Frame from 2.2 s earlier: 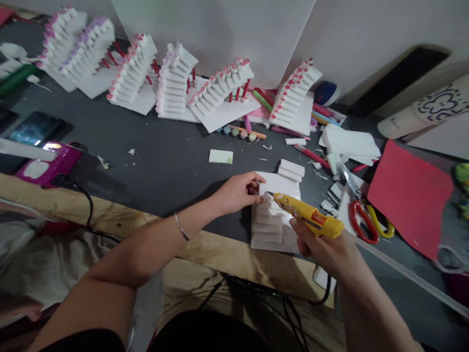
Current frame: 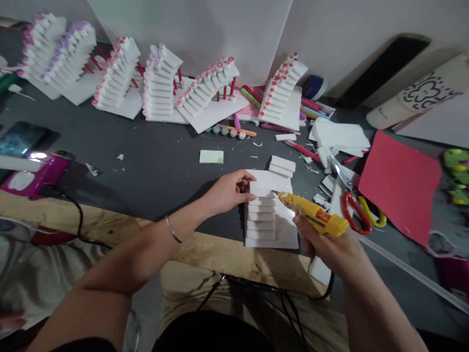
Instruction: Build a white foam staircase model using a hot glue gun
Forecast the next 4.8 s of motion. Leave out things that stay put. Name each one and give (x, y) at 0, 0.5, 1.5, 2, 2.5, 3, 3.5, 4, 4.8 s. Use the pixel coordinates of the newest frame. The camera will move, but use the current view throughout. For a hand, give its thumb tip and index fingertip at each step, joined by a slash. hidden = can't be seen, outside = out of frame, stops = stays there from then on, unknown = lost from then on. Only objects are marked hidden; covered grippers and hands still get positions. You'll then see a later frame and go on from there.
yellow hot glue gun: (316, 214) (304, 210) (304, 212) (298, 209) (304, 210) (315, 214) (310, 213) (308, 217) (342, 214)
right hand: (292, 217)/(309, 252) (282, 214)/(302, 245) (282, 217)/(301, 246) (276, 214)/(293, 245) (282, 214)/(299, 247) (291, 218)/(308, 251) (288, 216)/(305, 249) (288, 221)/(307, 251) (328, 216)/(314, 233)

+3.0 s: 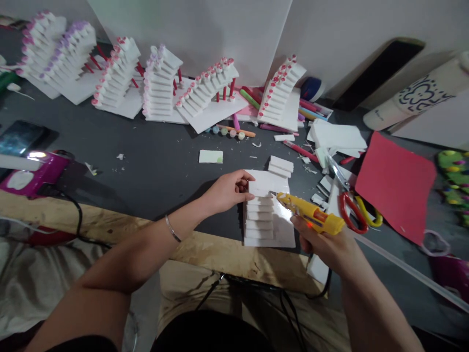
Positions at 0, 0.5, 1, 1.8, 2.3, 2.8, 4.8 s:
yellow hot glue gun: (313, 213) (309, 213) (307, 216) (345, 214) (377, 227) (334, 207) (345, 217)
right hand: (289, 218)/(306, 249) (286, 216)/(303, 248) (286, 220)/(305, 249) (326, 216)/(312, 232) (365, 222)/(350, 223) (310, 203)/(311, 229) (337, 199)/(343, 213)

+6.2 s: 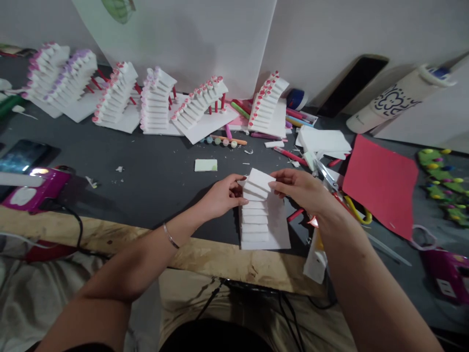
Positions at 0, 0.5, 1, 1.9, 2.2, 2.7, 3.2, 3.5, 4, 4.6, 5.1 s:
right hand: (266, 184)/(267, 180) (268, 182)/(266, 180) (266, 183)/(266, 181) (266, 183)/(265, 180) (266, 182)/(264, 180) (265, 182)/(264, 180) (265, 183)/(264, 181) (266, 181)/(264, 180) (268, 183)/(266, 178) (262, 194)/(263, 177) (261, 193)/(263, 180)

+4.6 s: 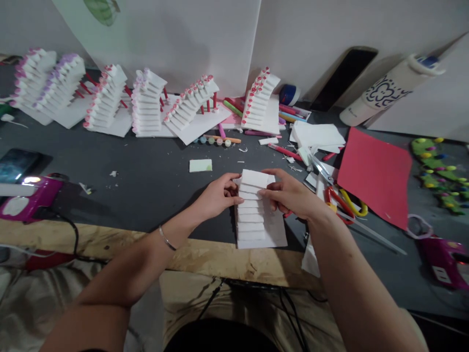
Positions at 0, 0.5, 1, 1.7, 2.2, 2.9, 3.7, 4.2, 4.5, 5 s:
white foam staircase: (251, 213) (251, 213) (251, 213) (249, 212) (248, 206) (243, 207) (229, 196) (232, 196) (230, 192) (230, 192)
small white foam step section: (254, 182) (254, 182) (254, 182) (252, 182) (250, 181) (248, 179) (246, 173) stops
white foam base sheet: (267, 214) (267, 214) (267, 214) (267, 214) (267, 214) (267, 214) (249, 208) (253, 204) stops
left hand: (243, 202)/(242, 179) (243, 202)/(242, 179) (244, 197)/(241, 179) (236, 182)/(236, 175) (255, 252)/(260, 241) (237, 253)/(242, 239) (205, 224)/(215, 217) stops
right hand: (258, 192)/(259, 175) (256, 192)/(258, 178) (256, 190)/(260, 179) (261, 186)/(262, 181) (263, 188)/(262, 182) (265, 197)/(262, 190) (264, 214)/(258, 206) (243, 219)/(236, 208) (288, 230)/(279, 227) (288, 208)/(282, 211)

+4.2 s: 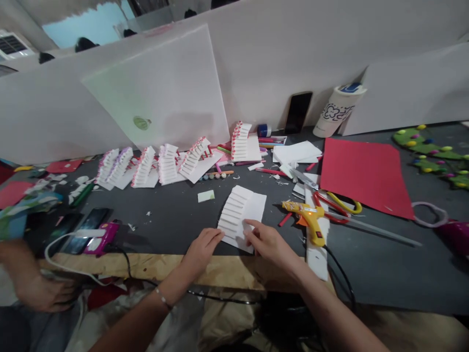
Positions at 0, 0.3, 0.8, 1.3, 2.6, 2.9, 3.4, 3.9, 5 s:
short red stick: (285, 219) (285, 219) (278, 217) (270, 214) (255, 224) (254, 225) (254, 224) (259, 199) (254, 195)
left hand: (215, 242)/(224, 234) (213, 242)/(223, 233) (214, 241)/(223, 234) (215, 241)/(224, 233) (217, 226)/(219, 222) (224, 191)/(224, 188) (232, 191)/(233, 190) stops
right hand: (244, 232)/(240, 225) (281, 235)/(276, 235) (282, 217)/(280, 221) (274, 216)/(271, 218) (250, 218)/(242, 205) (249, 218)/(242, 205) (249, 219)/(241, 206) (257, 204)/(255, 202) (252, 198)/(249, 197)

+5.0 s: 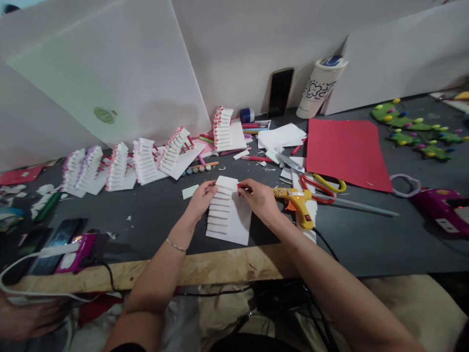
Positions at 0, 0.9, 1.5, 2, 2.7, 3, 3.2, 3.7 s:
white foam staircase: (221, 206) (221, 206) (217, 204) (213, 194) (212, 188) (205, 186) (201, 185) (212, 183)
small white foam step section: (226, 185) (226, 185) (223, 182) (210, 174) (202, 170) (195, 168) (188, 170) (202, 170)
white foam base sheet: (234, 213) (234, 213) (234, 213) (234, 213) (220, 210) (223, 208) (228, 210) (228, 211)
short red stick: (241, 187) (240, 187) (244, 185) hidden hidden hidden (256, 250) (256, 250)
left hand: (220, 187)/(219, 183) (220, 187)/(219, 183) (217, 185)/(215, 181) (206, 179)/(205, 182) (198, 180)/(201, 181) (191, 178)/(196, 178) (183, 177)/(189, 173) (202, 181)/(208, 177)

